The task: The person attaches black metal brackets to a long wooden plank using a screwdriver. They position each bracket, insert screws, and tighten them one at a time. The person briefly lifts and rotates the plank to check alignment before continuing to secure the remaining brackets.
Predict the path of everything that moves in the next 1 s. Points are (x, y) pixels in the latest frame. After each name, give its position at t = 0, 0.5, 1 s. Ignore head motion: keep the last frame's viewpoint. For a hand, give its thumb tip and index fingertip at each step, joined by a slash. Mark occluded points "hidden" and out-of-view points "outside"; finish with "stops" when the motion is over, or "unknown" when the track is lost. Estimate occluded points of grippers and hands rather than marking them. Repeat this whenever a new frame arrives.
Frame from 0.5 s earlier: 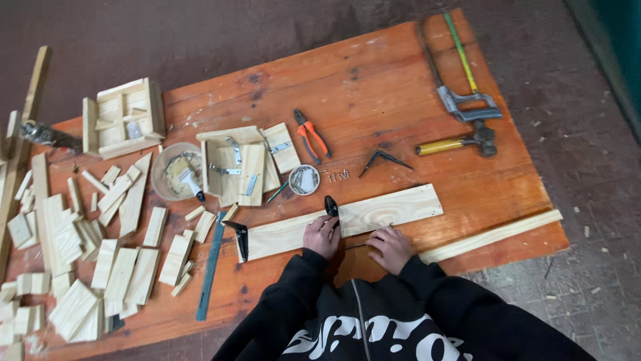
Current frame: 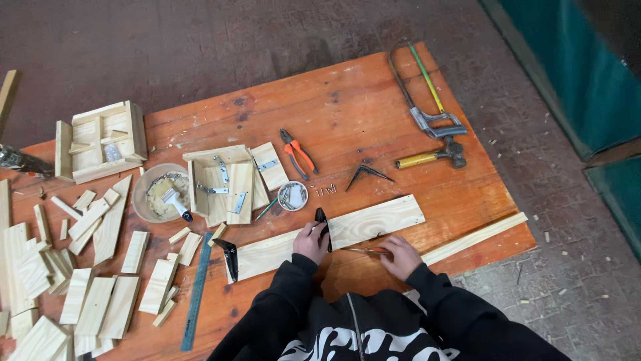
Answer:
orange-handled screwdriver: (371, 251) (358, 220) (337, 219)
right hand: (381, 256)/(378, 248) (359, 218)/(361, 214) (336, 222)/(338, 215)

